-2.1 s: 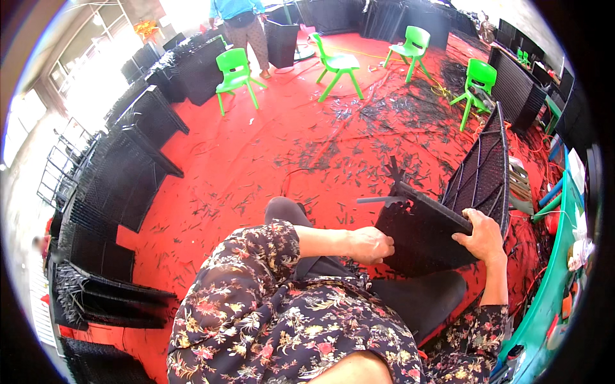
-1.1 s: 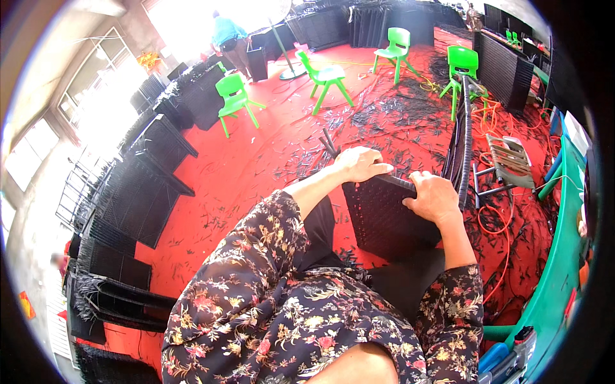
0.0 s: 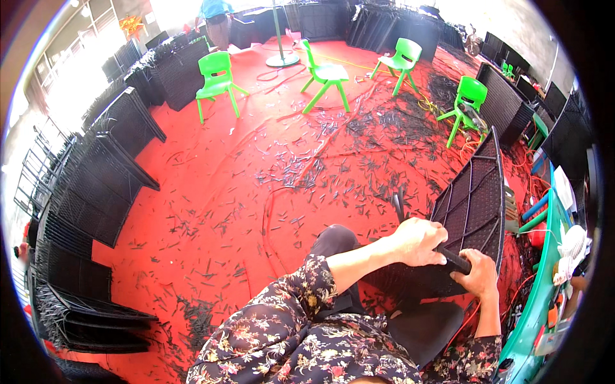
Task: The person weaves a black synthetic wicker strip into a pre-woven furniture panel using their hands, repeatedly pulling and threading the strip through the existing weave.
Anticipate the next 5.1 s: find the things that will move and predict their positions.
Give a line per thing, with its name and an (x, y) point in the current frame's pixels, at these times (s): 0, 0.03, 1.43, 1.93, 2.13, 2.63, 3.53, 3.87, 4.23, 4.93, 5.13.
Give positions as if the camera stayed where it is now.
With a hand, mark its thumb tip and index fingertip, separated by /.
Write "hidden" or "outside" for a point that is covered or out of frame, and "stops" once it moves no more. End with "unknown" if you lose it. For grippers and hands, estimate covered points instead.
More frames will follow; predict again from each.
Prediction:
black woven wicker furniture panel: (452, 240) (451, 240) (451, 239) (451, 237) (452, 237) (453, 240) (462, 252) (463, 257) (461, 260) (458, 256) (456, 257)
black synthetic wicker strip: hidden hidden hidden hidden hidden hidden (410, 238) (405, 241) (415, 238) (432, 234) (431, 233)
left hand: (439, 262)/(439, 241) (439, 263)/(439, 242) (434, 269)/(437, 246) (434, 269)/(437, 246) (434, 268)/(437, 245) (450, 229)/(447, 220) (456, 199)/(456, 201) (414, 287)/(419, 287) (451, 227)/(452, 219) (428, 239)/(435, 223) (431, 241)/(434, 223)
right hand: (455, 276)/(463, 257) (454, 277)/(462, 258) (452, 278)/(463, 256) (452, 277)/(463, 255) (452, 278)/(464, 256) (457, 269)/(465, 247) (429, 249)/(432, 242) (435, 246)/(438, 239) (439, 247)/(442, 240) (435, 232)/(440, 227) (435, 232)/(439, 229)

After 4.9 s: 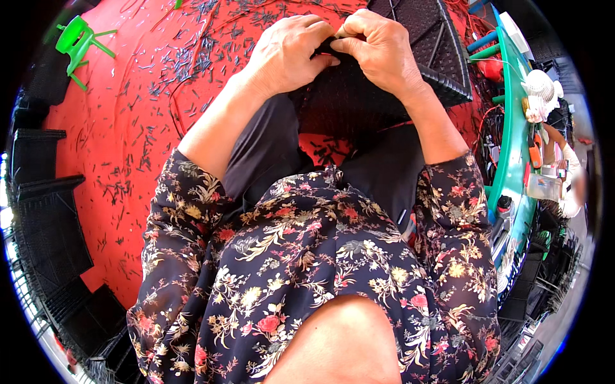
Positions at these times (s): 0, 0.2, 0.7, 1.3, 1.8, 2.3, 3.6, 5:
black woven wicker furniture panel: (389, 69) (386, 71) (383, 67) (386, 62) (387, 56) (381, 61) (378, 61) (404, 53)
black synthetic wicker strip: (329, 44) (327, 43) (333, 47) (335, 53) (329, 70) (327, 70) hidden (357, 39)
left hand: (332, 56)/(332, 32) (338, 57)/(331, 32) (341, 61)/(330, 20) (338, 66)/(330, 25) (328, 88)/(323, 41) (322, 91)/(336, 35) (357, 62)/(350, 46) (363, 70)/(351, 55)
right hand: (336, 44)/(343, 35) (338, 44)/(344, 40) (359, 52)/(354, 38) (357, 56)/(358, 35) (356, 90)/(360, 62) (342, 94)/(346, 81) (354, 64)/(360, 79) outside

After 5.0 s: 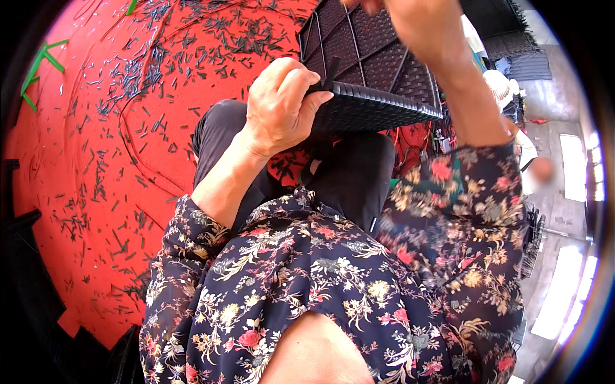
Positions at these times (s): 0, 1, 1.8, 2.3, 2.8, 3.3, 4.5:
black woven wicker furniture panel: (370, 77) (347, 70) (337, 72) (353, 74) (358, 79) (360, 87) (360, 84)
black synthetic wicker strip: (332, 71) (327, 89) (324, 81) (328, 64) (321, 59) (315, 80) (313, 82)
left hand: (328, 93)/(317, 79) (335, 116)/(322, 73) (344, 96)/(323, 81) (329, 87)/(314, 72) (325, 93)/(311, 77) (320, 101)/(302, 85) (319, 100)/(305, 80)
right hand: outside (342, 81)/(347, 109) (329, 29)/(335, 55) (317, 33)/(323, 49) (343, 71)/(329, 51) (331, 72)/(321, 60) (319, 75)/(311, 76)

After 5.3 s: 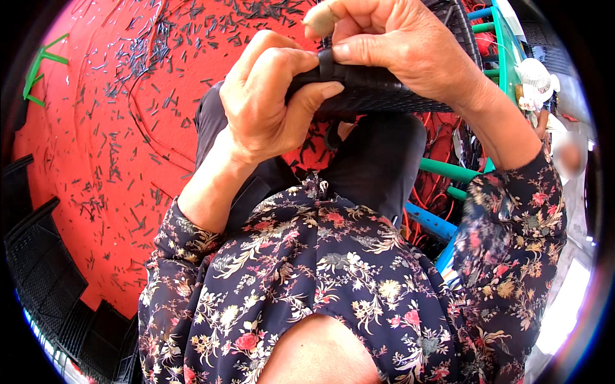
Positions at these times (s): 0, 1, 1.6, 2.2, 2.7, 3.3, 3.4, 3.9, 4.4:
black woven wicker furniture panel: (384, 67) (374, 73) (364, 7) (347, 43) (346, 52) (375, 63) (376, 61) (377, 64) (385, 78)
black synthetic wicker strip: (326, 60) (327, 28) hidden hidden (334, 74) (334, 46) (336, 44) (339, 59) (319, 76)
left hand: (338, 88)/(310, 60) (336, 77)/(310, 58) (355, 79)/(324, 52) (385, 128)/(340, 76) (359, 107)/(337, 74) (342, 90)/(320, 62) (341, 88)/(318, 59) (341, 89)/(315, 64) (338, 96)/(304, 68)
right hand: (334, 55)/(322, 52) (322, 30)/(335, 18) (369, 56)/(362, 78) (346, 87)/(378, 122) (328, 29)/(358, 69) outside/(311, 16) outside/(323, 12) (346, 27)/(336, 12) (327, 36)/(304, 50)

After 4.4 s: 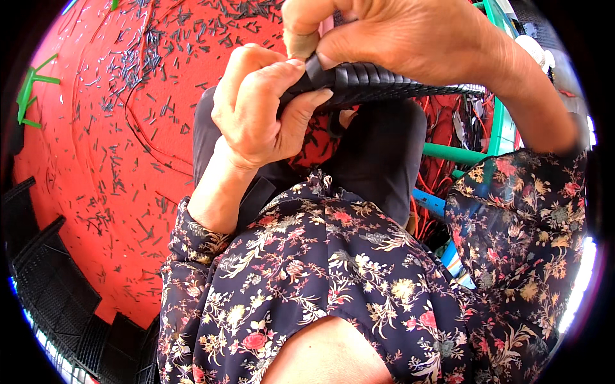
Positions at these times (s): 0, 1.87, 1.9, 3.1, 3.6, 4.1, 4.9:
black woven wicker furniture panel: (370, 65) (370, 91) (370, 91) (368, 82) (362, 83) (358, 79) (352, 70)
black synthetic wicker strip: (315, 69) (315, 86) (315, 84) (315, 62) (307, 62) (300, 62) (300, 54)
left hand: (332, 85)/(301, 63) (326, 99)/(291, 76) (329, 97)/(296, 74) (328, 85)/(291, 60) (324, 87)/(287, 65) (322, 90)/(283, 67) (319, 84)/(276, 58)
right hand: (318, 36)/(301, 49) (337, 61)/(323, 81) (341, 64)/(328, 83) (348, 54)/(326, 56) (328, 54)/(305, 48) (316, 59)/(290, 58) (312, 45)/(280, 41)

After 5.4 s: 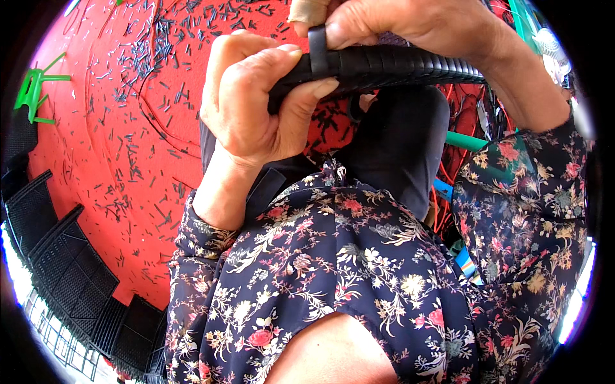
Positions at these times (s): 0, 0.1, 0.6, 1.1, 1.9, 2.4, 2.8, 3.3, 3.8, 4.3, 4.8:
black woven wicker furniture panel: (375, 58) (377, 59) (368, 61) (351, 64) outside (355, 12) (346, 14) (362, 23) (371, 38) (368, 64) (370, 61)
black synthetic wicker strip: (318, 46) (320, 47) (305, 53) (287, 79) (320, 68) (345, 61) (334, 60) (355, 34) (346, 31) (308, 56) (304, 49)
left hand: (337, 75)/(294, 49) (338, 76)/(297, 51) (331, 79)/(286, 55) (329, 73)/(291, 52) (371, 82)/(336, 47) (384, 93)/(338, 47) (368, 69)/(343, 58) (362, 79)/(337, 53) (353, 73)/(322, 52) (335, 85)/(291, 64) (331, 84)/(282, 59)
right hand: (333, 46)/(311, 44) (335, 45)/(313, 39) (331, 42)/(299, 54) (331, 72)/(260, 6) (384, 39)/(384, 79) (356, 50)/(399, 108) outside/(360, 25) outside (353, 10)/outside (342, 22)/(307, 32) (317, 27)/(283, 30)

